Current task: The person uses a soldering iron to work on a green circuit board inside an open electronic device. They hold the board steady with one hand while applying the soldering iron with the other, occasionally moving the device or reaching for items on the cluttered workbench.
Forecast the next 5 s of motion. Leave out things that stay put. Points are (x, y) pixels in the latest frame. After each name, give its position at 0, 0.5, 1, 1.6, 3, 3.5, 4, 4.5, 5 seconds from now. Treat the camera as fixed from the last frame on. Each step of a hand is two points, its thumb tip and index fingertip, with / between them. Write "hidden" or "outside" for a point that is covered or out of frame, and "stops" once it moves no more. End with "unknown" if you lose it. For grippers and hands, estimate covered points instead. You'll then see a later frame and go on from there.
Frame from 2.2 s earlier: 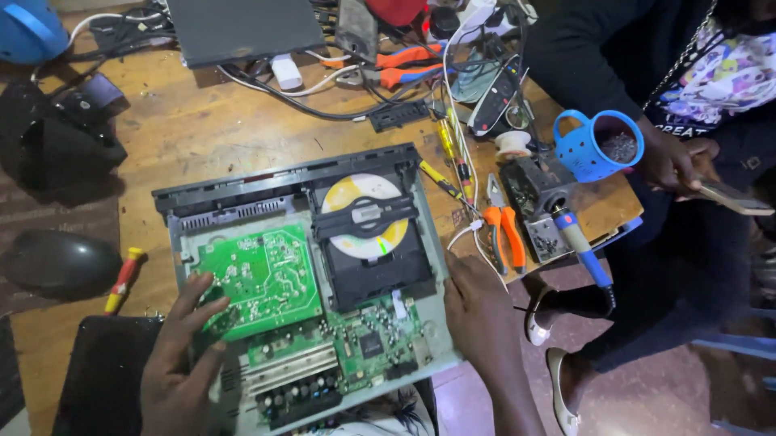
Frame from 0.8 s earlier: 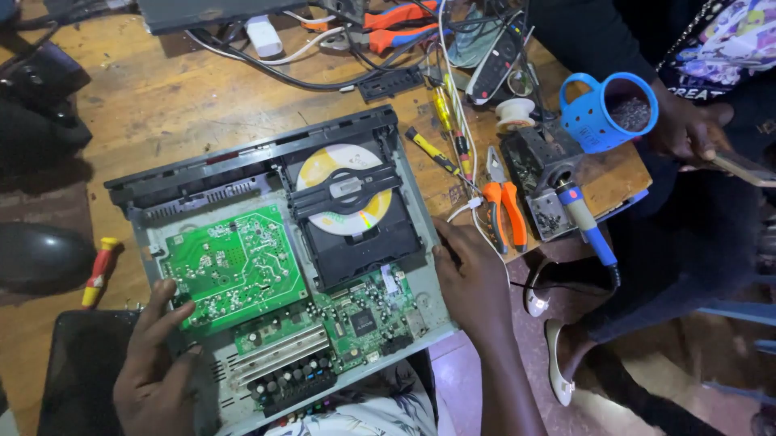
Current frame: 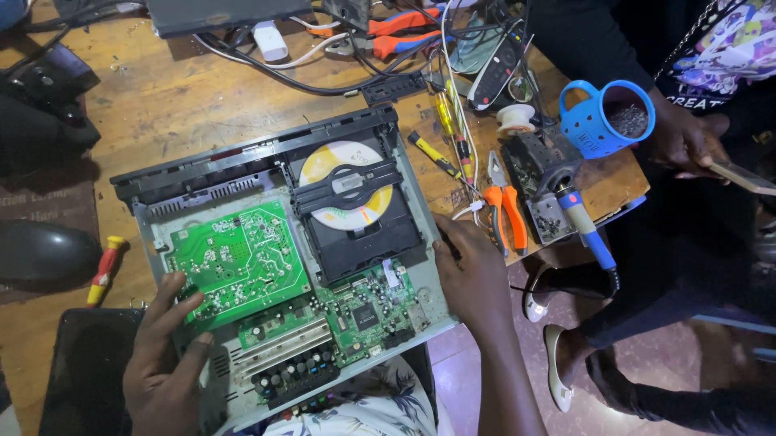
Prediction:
blue soldering iron: (584, 225) (584, 225) (602, 230) (634, 238) (358, 333) (348, 337) (358, 327) (356, 326) (346, 325)
left hand: (208, 340)/(196, 297) (241, 330)/(216, 258) (245, 324)/(208, 249) (254, 323)/(206, 242) (247, 310)/(200, 245) stops
right hand: (439, 244)/(436, 215) (560, 249)/(556, 236) (625, 238)/(618, 219) (662, 271)/(650, 249) (372, 322)/(372, 307) (361, 337)/(358, 323) (375, 325)/(375, 307) (375, 323)/(374, 302) (365, 324)/(364, 303)

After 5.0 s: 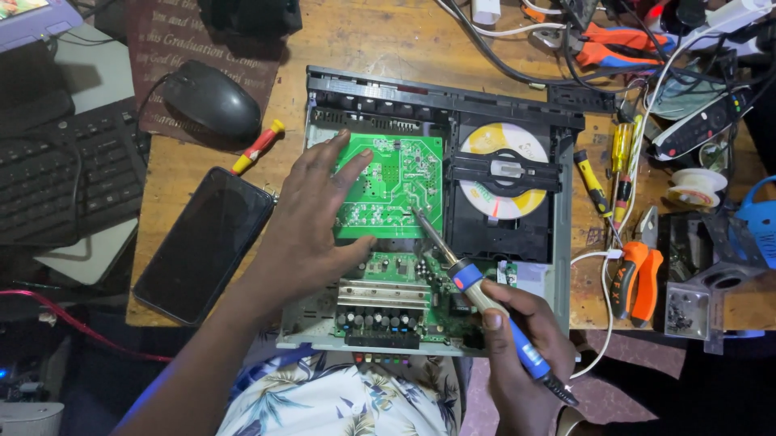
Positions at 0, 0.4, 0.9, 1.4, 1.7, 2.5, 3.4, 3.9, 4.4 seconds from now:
right hand: (493, 308)/(492, 287) (493, 312)/(491, 286) (502, 305)/(501, 282) (490, 314)/(493, 289) (491, 312)/(490, 285) (501, 305)/(499, 279) (512, 309)/(506, 285) (508, 304)/(505, 285) (502, 303)/(503, 283)

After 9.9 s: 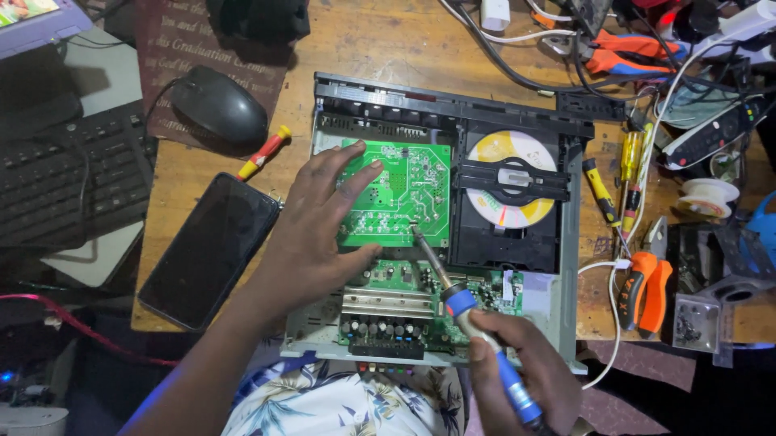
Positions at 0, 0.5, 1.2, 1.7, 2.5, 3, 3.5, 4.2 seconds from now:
blue soldering iron: (474, 327) (456, 334) (447, 337) (445, 336) (483, 328) (500, 324) (515, 340) outside
left hand: (381, 245)/(381, 166) (381, 246)/(382, 167) (382, 245)/(382, 166) (382, 246)/(381, 168) (380, 244)/(381, 167) (380, 246)/(379, 170) (375, 249)/(379, 170) (374, 190)/(370, 124)
right hand: (476, 339)/(478, 315) (447, 354)/(450, 327) (434, 355)/(440, 329) (434, 358)/(429, 333) (488, 336)/(483, 326) (508, 317)/(497, 308) (508, 319)/(494, 317) outside

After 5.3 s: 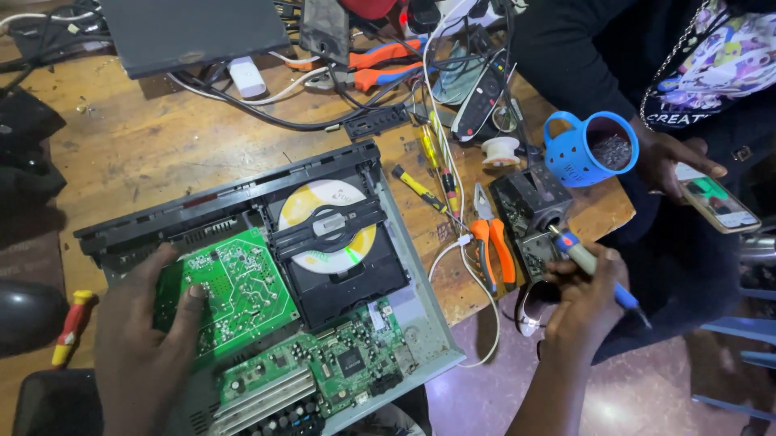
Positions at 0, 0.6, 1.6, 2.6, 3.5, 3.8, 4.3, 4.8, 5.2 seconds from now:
blue soldering iron: (587, 262) (571, 266) stops
square green circuit board: (227, 297) (222, 300) (223, 299) (219, 303) stops
flat dark gray box: (194, 29) (194, 29) (194, 29) (194, 29) outside outside (101, 48) (131, 79) (131, 79)
white charger plug: (246, 76) (246, 76) (246, 76) (246, 76) (246, 76) (246, 76) (246, 76) (253, 103) (254, 103)
left hand: (198, 291)/(173, 250) (173, 289)/(147, 251) (171, 297)/(146, 261) (171, 288)/(152, 256) (170, 288)/(158, 259) stops
right hand: (613, 253)/(592, 249) (508, 296)/(489, 302) (460, 210)/(452, 192) (308, 82)/(314, 32) outside outside (124, 120)/(142, 107) (243, 120)/(245, 84) (248, 116)/(260, 109)

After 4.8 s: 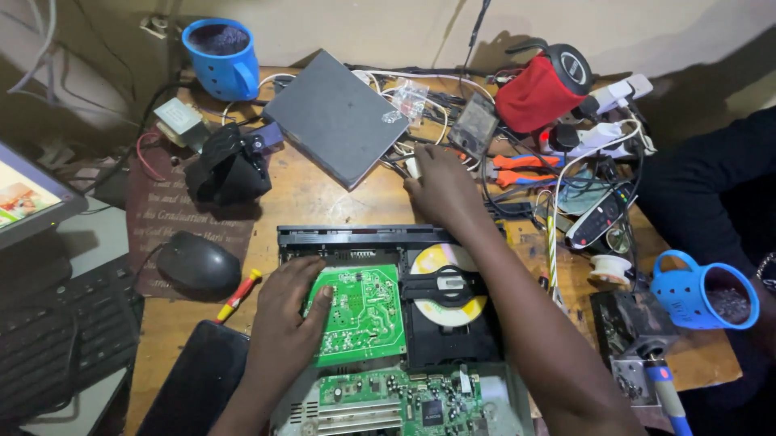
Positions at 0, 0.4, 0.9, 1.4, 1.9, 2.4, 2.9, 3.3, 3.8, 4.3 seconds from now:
blue soldering iron: (668, 395) (668, 395) (668, 395) (668, 395) (668, 395) (668, 395) (668, 395) (668, 395) (676, 399) (710, 423)
square green circuit board: (353, 315) (354, 314) (356, 313) (359, 315) (359, 313) (355, 315) (355, 320) (351, 338) (358, 338) (357, 341)
white charger plug: (413, 167) (415, 168) (416, 163) (426, 147) stops
left hand: (328, 288)/(324, 264) (329, 289)/(326, 265) (330, 290)/(326, 266) (331, 291)/(327, 267) (311, 293)/(319, 272) (334, 371)/(331, 304) (333, 378)/(339, 298) (321, 397)/(328, 308) (331, 328)/(317, 283) (317, 334)/(317, 293)
right hand: (408, 179)/(418, 154) (414, 178)/(424, 175) (426, 178)/(429, 173) (414, 177)/(407, 163) (570, 369)/(559, 353) (571, 371)/(563, 354) (550, 384)/(540, 365) (607, 390)/(591, 368) (696, 418)/(686, 387) (723, 427)/(718, 410)

